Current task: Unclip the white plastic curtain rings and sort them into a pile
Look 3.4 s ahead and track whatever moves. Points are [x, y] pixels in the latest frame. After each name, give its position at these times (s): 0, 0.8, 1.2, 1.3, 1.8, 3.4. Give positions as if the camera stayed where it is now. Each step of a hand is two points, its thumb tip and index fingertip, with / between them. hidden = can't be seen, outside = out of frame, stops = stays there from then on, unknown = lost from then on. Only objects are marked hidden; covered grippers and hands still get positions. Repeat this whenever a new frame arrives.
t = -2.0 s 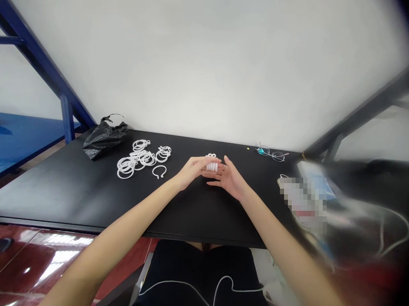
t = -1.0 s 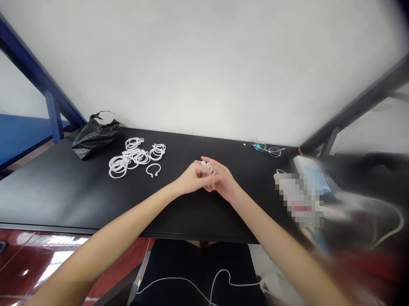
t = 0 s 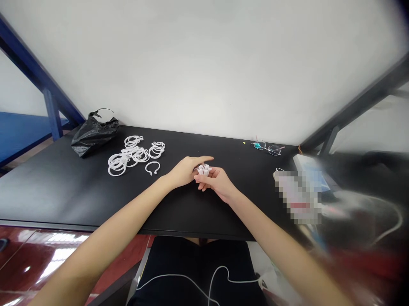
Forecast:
left hand: [199, 171]/[211, 163] [208, 170]/[201, 166] [204, 168]/[205, 163] [201, 169]/[206, 163] [198, 165]/[198, 171] unknown
right hand: [194, 179]/[197, 177] [192, 177]/[191, 179] [199, 168]/[193, 175] [200, 167]/[194, 174] [197, 169]/[192, 176] [200, 172]/[200, 169]

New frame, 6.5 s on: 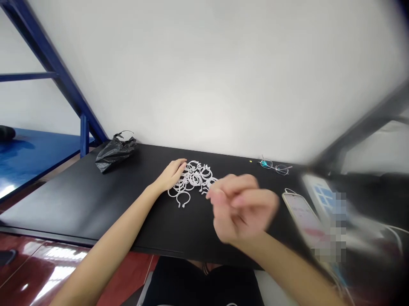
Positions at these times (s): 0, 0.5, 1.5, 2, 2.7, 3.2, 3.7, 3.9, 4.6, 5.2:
white plastic curtain ring: hidden hidden [192, 179] [190, 177] [193, 171] [201, 175] [201, 182] [201, 183] [201, 183] [154, 162]
left hand: [185, 164]/[187, 161] [191, 182]/[195, 174] [193, 177]/[197, 178] [192, 175]/[194, 175] [195, 171]/[197, 168] [201, 182]/[202, 172] [205, 190]/[206, 182] [204, 189]/[206, 181] [204, 188]/[207, 180] [158, 163]/[156, 158]
right hand: [226, 200]/[242, 220] [214, 181]/[221, 196] [204, 186]/[202, 185] [209, 180]/[207, 179] [204, 182]/[202, 184] [205, 184]/[201, 181] [207, 181]/[205, 181] [206, 182]/[204, 181] [206, 182]/[205, 182] [199, 190]/[199, 191]

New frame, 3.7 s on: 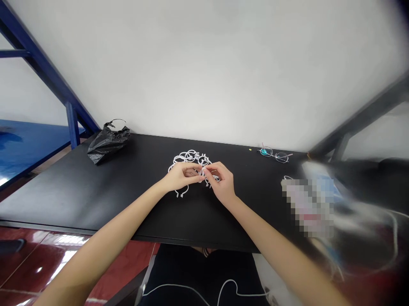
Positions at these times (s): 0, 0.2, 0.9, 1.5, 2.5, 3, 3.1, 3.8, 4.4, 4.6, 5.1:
white plastic curtain ring: [200, 172] [200, 172] [200, 172] [151, 152] [146, 157] stops
white plastic curtain ring: hidden hidden hidden hidden hidden hidden hidden hidden [182, 163] [183, 162] [198, 169]
left hand: [204, 180]/[205, 171] [203, 178]/[206, 170] [203, 177]/[206, 169] [155, 153]/[153, 149] [176, 160]/[178, 156] [184, 161]/[183, 156] [185, 162]/[184, 156] [183, 172]/[186, 160] [187, 164]/[185, 159] [187, 160]/[185, 157] [202, 175]/[204, 164]
right hand: [206, 171]/[204, 170] [205, 171]/[203, 170] [206, 172]/[204, 171] [198, 180]/[198, 181] [206, 171]/[203, 173] [207, 171]/[204, 170] [207, 171]/[204, 169] [208, 171]/[204, 170] [207, 171]/[203, 172] [207, 172]/[204, 174] [200, 178]/[198, 180]

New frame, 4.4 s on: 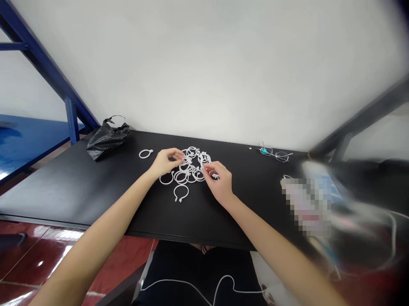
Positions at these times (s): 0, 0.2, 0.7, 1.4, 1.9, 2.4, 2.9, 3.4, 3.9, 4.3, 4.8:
white plastic curtain ring: [181, 161] [182, 159] [197, 166] [197, 169] [197, 170] [193, 162] [159, 153] [157, 156] hidden hidden hidden
left hand: [186, 161]/[184, 156] [186, 158]/[184, 155] [201, 173]/[203, 161] [201, 176]/[203, 167] [202, 176]/[203, 169] [197, 167]/[197, 159] [164, 155]/[160, 154] [163, 156]/[159, 155] [171, 160]/[175, 157] [170, 173]/[176, 166] [170, 170]/[174, 164]
right hand: [206, 169]/[202, 169] [206, 169]/[203, 172] [198, 176]/[197, 177] [203, 171]/[200, 171] [204, 171]/[200, 174] [205, 169]/[200, 166] stops

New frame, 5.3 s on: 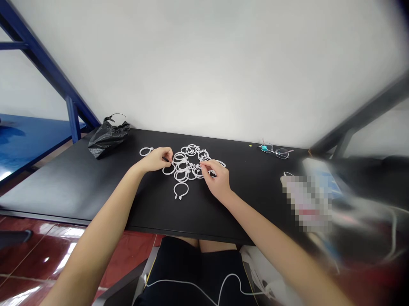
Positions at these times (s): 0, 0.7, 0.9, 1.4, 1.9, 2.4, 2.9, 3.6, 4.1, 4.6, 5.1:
white plastic curtain ring: [169, 168] [173, 163] [183, 160] [193, 162] [196, 163] [199, 162] [199, 162] [199, 163] [199, 164] [172, 149] [162, 153]
left hand: [171, 164]/[170, 160] [175, 158]/[172, 153] [188, 162]/[183, 156] [198, 165]/[191, 160] [198, 163]/[197, 158] [201, 169]/[203, 155] [200, 168]/[204, 156] [201, 168]/[205, 157] [202, 168]/[205, 159] [177, 151]/[175, 146] [171, 155]/[163, 154]
right hand: [205, 166]/[199, 166] [204, 167]/[198, 166] [201, 167]/[197, 166] [200, 168]/[198, 166] [199, 169]/[198, 164] [200, 170]/[197, 166] [202, 168]/[200, 161] [205, 165]/[202, 164] [205, 165]/[202, 166] [218, 156]/[217, 156] [217, 161]/[218, 159]

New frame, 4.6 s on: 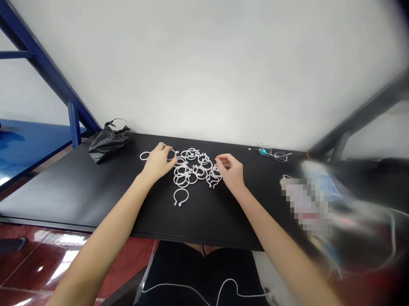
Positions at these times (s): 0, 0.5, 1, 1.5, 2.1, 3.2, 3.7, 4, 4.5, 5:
white plastic curtain ring: [171, 154] [162, 158] [155, 153] [156, 158] hidden [157, 160] [157, 160] [157, 160] [157, 160] hidden
white plastic curtain ring: hidden hidden hidden hidden [179, 160] [198, 170] [199, 169] [199, 167] [198, 170] [171, 152]
left hand: [177, 156]/[174, 151] [170, 160]/[162, 158] [160, 153]/[156, 152] [160, 156]/[154, 154] [183, 157]/[184, 156] [202, 176]/[207, 166] [202, 175]/[208, 164] [203, 177]/[206, 161] [204, 177]/[205, 166] [177, 153]/[173, 150]
right hand: [217, 160]/[216, 160] [216, 165]/[217, 163] [220, 170]/[216, 167] [217, 170]/[216, 170] [215, 165]/[217, 166] [204, 172]/[200, 172] [205, 173]/[202, 172] [205, 171]/[202, 171] [204, 171]/[203, 175] [217, 169]/[217, 166]

